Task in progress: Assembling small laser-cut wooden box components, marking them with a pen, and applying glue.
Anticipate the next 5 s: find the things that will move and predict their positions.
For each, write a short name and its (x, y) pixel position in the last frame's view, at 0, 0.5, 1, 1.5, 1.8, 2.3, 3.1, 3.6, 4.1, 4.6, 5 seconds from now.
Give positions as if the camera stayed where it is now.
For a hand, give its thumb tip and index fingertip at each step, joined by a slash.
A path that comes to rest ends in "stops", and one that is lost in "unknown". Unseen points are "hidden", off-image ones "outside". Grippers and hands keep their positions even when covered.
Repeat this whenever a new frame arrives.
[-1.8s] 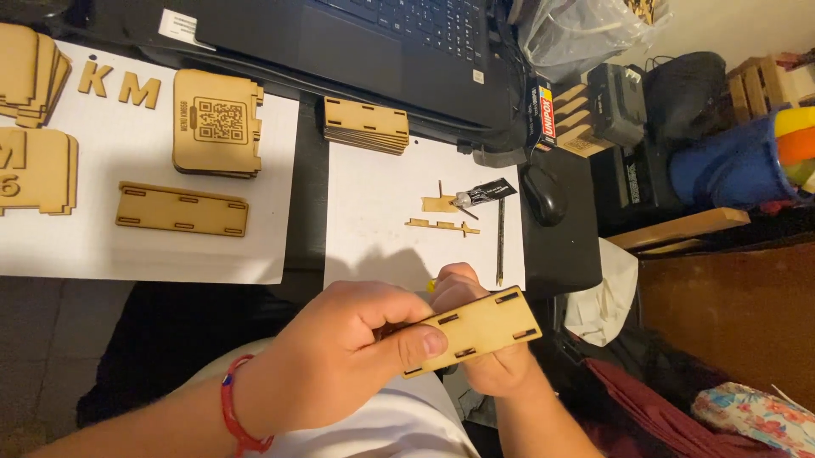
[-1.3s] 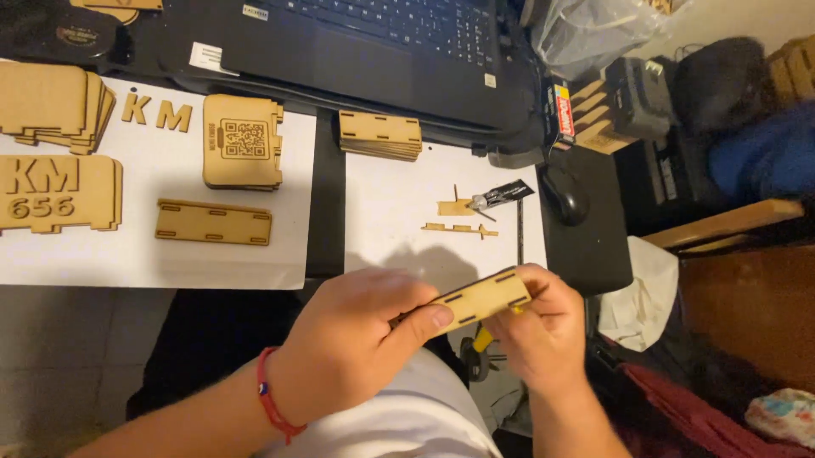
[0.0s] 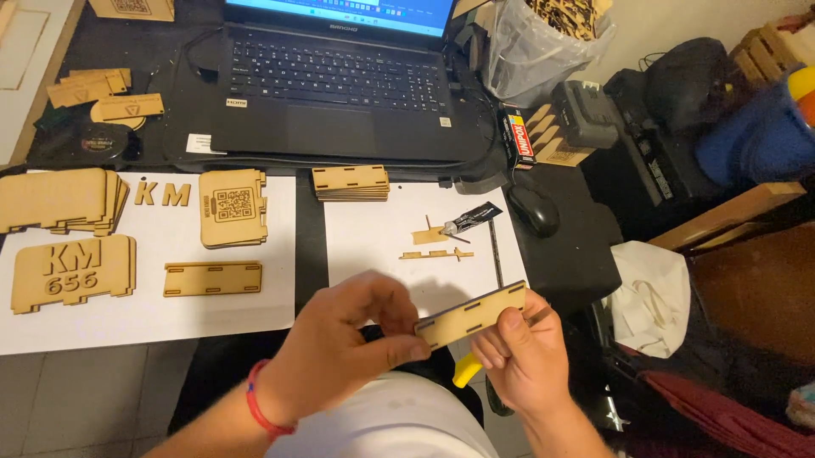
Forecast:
slotted rectangular wooden panel: (471, 317) (478, 315) (450, 342) (456, 388) (461, 408) (447, 393) (432, 368) (434, 379) (402, 322) (387, 293) (394, 358)
left hand: (427, 352)/(406, 333) (433, 356)/(409, 332) (407, 307)/(426, 331) (429, 337)/(428, 367) (432, 364)/(439, 388) (419, 341)/(427, 370) (403, 313)/(416, 334) (411, 325)/(422, 349) (370, 281)/(386, 302) (343, 272)/(365, 277) (357, 354)/(378, 339)
right hand: (508, 315)/(490, 322) (517, 316)/(502, 327) (529, 383)/(494, 364) (464, 334)/(446, 329) (444, 291)/(436, 304) (456, 323)/(442, 315) (453, 359)/(443, 353) (450, 343)/(440, 342) (438, 343)/(428, 335) (494, 368)/(487, 344) (427, 354)/(423, 355)

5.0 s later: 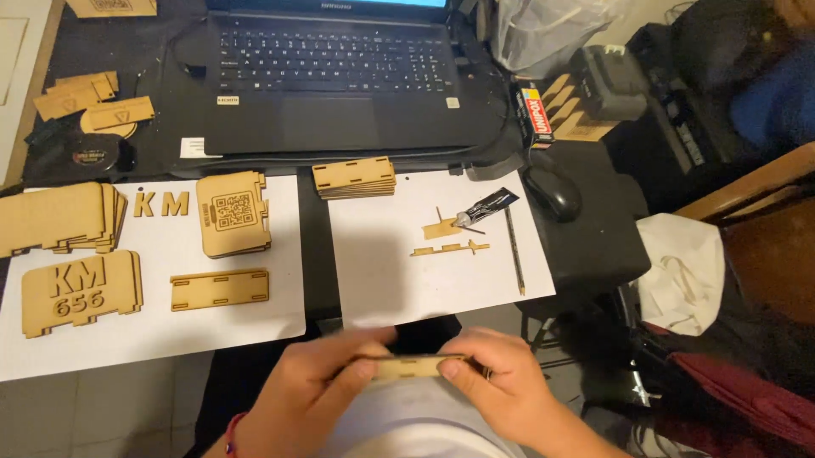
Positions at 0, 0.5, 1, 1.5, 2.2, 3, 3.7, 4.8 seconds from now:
slotted rectangular wooden panel: (410, 368) (376, 260) (376, 263) (372, 262) (391, 257) (380, 254) stops
slotted rectangular wooden panel: (353, 172) (353, 172) (353, 172) (353, 172) (353, 172) (353, 172) (356, 170) (406, 208)
yellow utility knife: (511, 349) (517, 318) (523, 286) (528, 259) (558, 243) (562, 243) (567, 235) (575, 232)
left hand: (370, 366)/(392, 348) (345, 256)/(347, 263) (351, 250)/(341, 271) (343, 250)/(339, 263) (360, 252)/(357, 257) (302, 227)/(275, 247) (331, 179)/(333, 168) (355, 223)/(367, 183)
right hand: (445, 361)/(440, 361) (509, 280)/(511, 299) (524, 278)/(520, 280) (470, 257)/(454, 242) (533, 243)/(528, 229) (564, 248)/(542, 243) (571, 243)/(554, 232) (451, 210)/(452, 200)

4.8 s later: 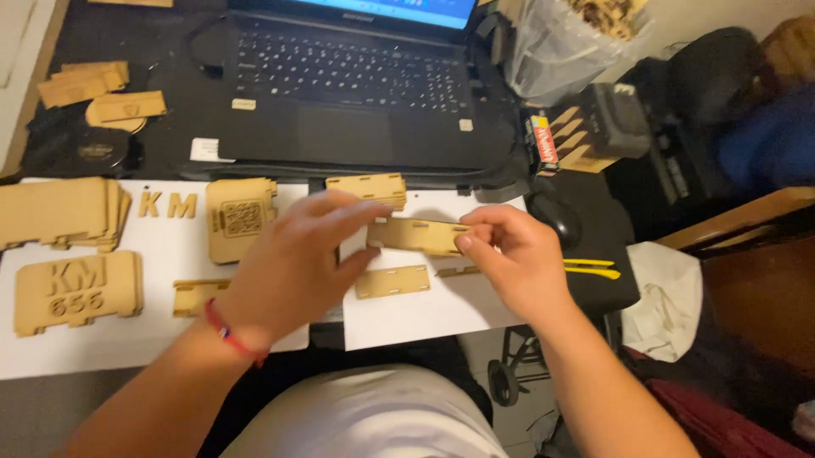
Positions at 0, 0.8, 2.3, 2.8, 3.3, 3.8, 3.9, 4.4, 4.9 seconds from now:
slotted rectangular wooden panel: (420, 237) (390, 242) stops
wooden panel with partly cut slots: (208, 298) hidden (375, 297) (384, 309) (388, 303) (386, 289) (393, 307) (483, 236) outside
thin wooden offcut strip: hidden hidden hidden (380, 301) (376, 295) (321, 272) (296, 252) (456, 168) hidden
left hand: (372, 250)/(387, 212) (260, 237)/(267, 218) (344, 288)/(350, 296) (353, 306)/(359, 319) (356, 315)/(364, 307) (315, 292)/(322, 273) (302, 285)/(303, 261) (354, 274)/(369, 254) (342, 314)/(330, 329)
right hand: (463, 240)/(465, 231) (424, 232)/(417, 228) (360, 307)/(351, 311) (369, 321)/(360, 315) (367, 315)/(366, 320) (376, 300)/(375, 319) (385, 318)/(373, 309) (475, 231)/(469, 233) outside

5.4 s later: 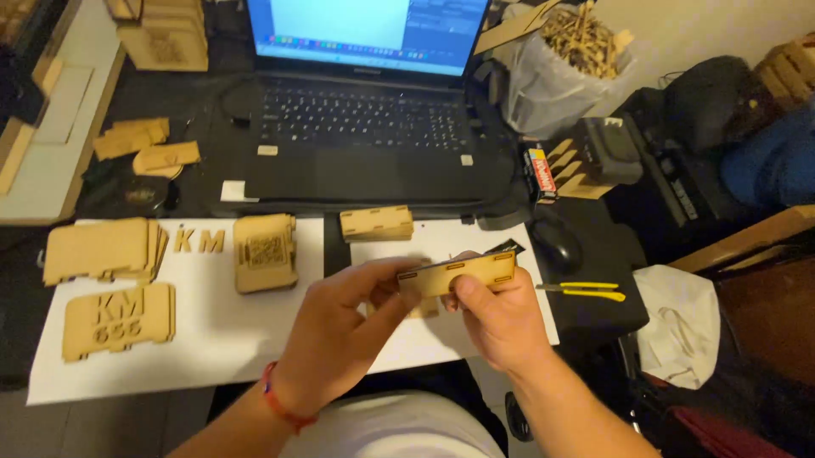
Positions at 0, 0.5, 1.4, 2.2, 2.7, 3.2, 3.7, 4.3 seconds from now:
wooden panel with partly cut slots: (456, 275) (444, 305) (485, 354) (577, 393) stops
yellow utility knife: (583, 290) (583, 290) (583, 301) (649, 367) (624, 375) (629, 347) (621, 349) (609, 346)
left hand: (412, 299)/(420, 265) (397, 328)/(409, 304) (492, 339)/(495, 347) (586, 350)/(578, 371) (593, 345)/(577, 374) (587, 347)/(567, 373) (587, 348)/(557, 375) (582, 343)/(560, 370)
right hand: (464, 279)/(452, 283) (488, 301)/(464, 277) (574, 305)/(570, 287) (668, 373)/(603, 348) (645, 343)/(603, 355) (640, 348)/(598, 353) (635, 342)/(599, 345) (629, 345)/(594, 355)

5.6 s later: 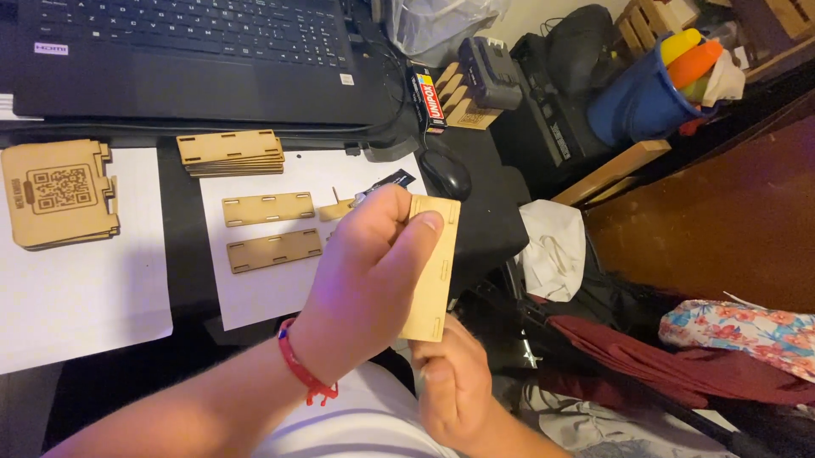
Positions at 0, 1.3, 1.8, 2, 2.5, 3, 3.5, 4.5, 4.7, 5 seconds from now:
wooden panel with partly cut slots: (430, 268) (424, 282) (427, 289) (426, 289) (439, 303) (435, 298) (438, 297) (428, 302) (428, 328) (374, 324)
yellow utility knife: hidden (485, 230) (472, 243) (476, 246) (486, 256) (475, 281) (465, 305) (469, 238) (470, 229) (470, 216)
left hand: (427, 219)/(398, 254) (419, 233)/(394, 267) (423, 239)/(397, 274) (426, 239)/(404, 273) (437, 252)/(403, 287) (436, 249)/(399, 282) (437, 248)/(404, 281) (427, 253)/(404, 285) (435, 278)/(407, 308) (369, 301)/(362, 318)
right hand: (443, 364)/(423, 365) (483, 230)/(477, 232) (471, 248)/(470, 239) (474, 249)/(474, 244) (486, 259)/(483, 254) (480, 286)/(470, 278) (469, 312)/(465, 304) (461, 327)/(450, 322) (482, 264)/(469, 272) (474, 221)/(471, 221)

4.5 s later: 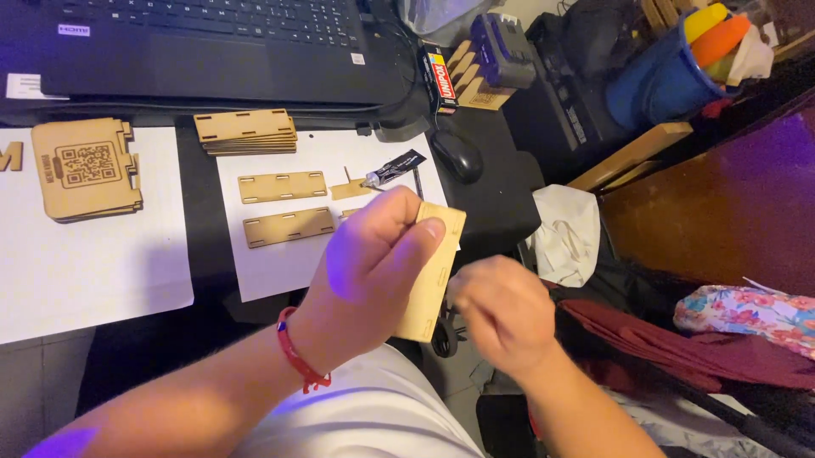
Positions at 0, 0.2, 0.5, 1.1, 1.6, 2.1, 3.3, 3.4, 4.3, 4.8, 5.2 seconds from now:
wooden panel with partly cut slots: (430, 272) (430, 297) (378, 294) (127, 308) (213, 262) (295, 245) (336, 248) (336, 245) (356, 215) (357, 215) (336, 220)
yellow utility knife: (474, 214) (475, 205) (476, 193) (503, 205) (500, 202) stops
left hand: (429, 224)/(407, 256) (438, 248)/(410, 278) (374, 271)/(367, 288) (167, 305)/(139, 326) (228, 284)/(224, 238) (286, 274)/(313, 234) (281, 250)/(309, 270) (280, 239)/(303, 272) (337, 240)/(336, 182) (319, 202)/(338, 187) (296, 206)/(320, 192)
right hand: (463, 298)/(453, 294) (485, 237)/(473, 246) (481, 198)/(477, 199) (471, 199)/(468, 199) (484, 206)/(472, 197) (339, 230)/(324, 213) (385, 236)/(378, 225) (383, 235)/(377, 225) (395, 207)/(385, 199) (390, 209)/(382, 203) (420, 201)/(423, 196)

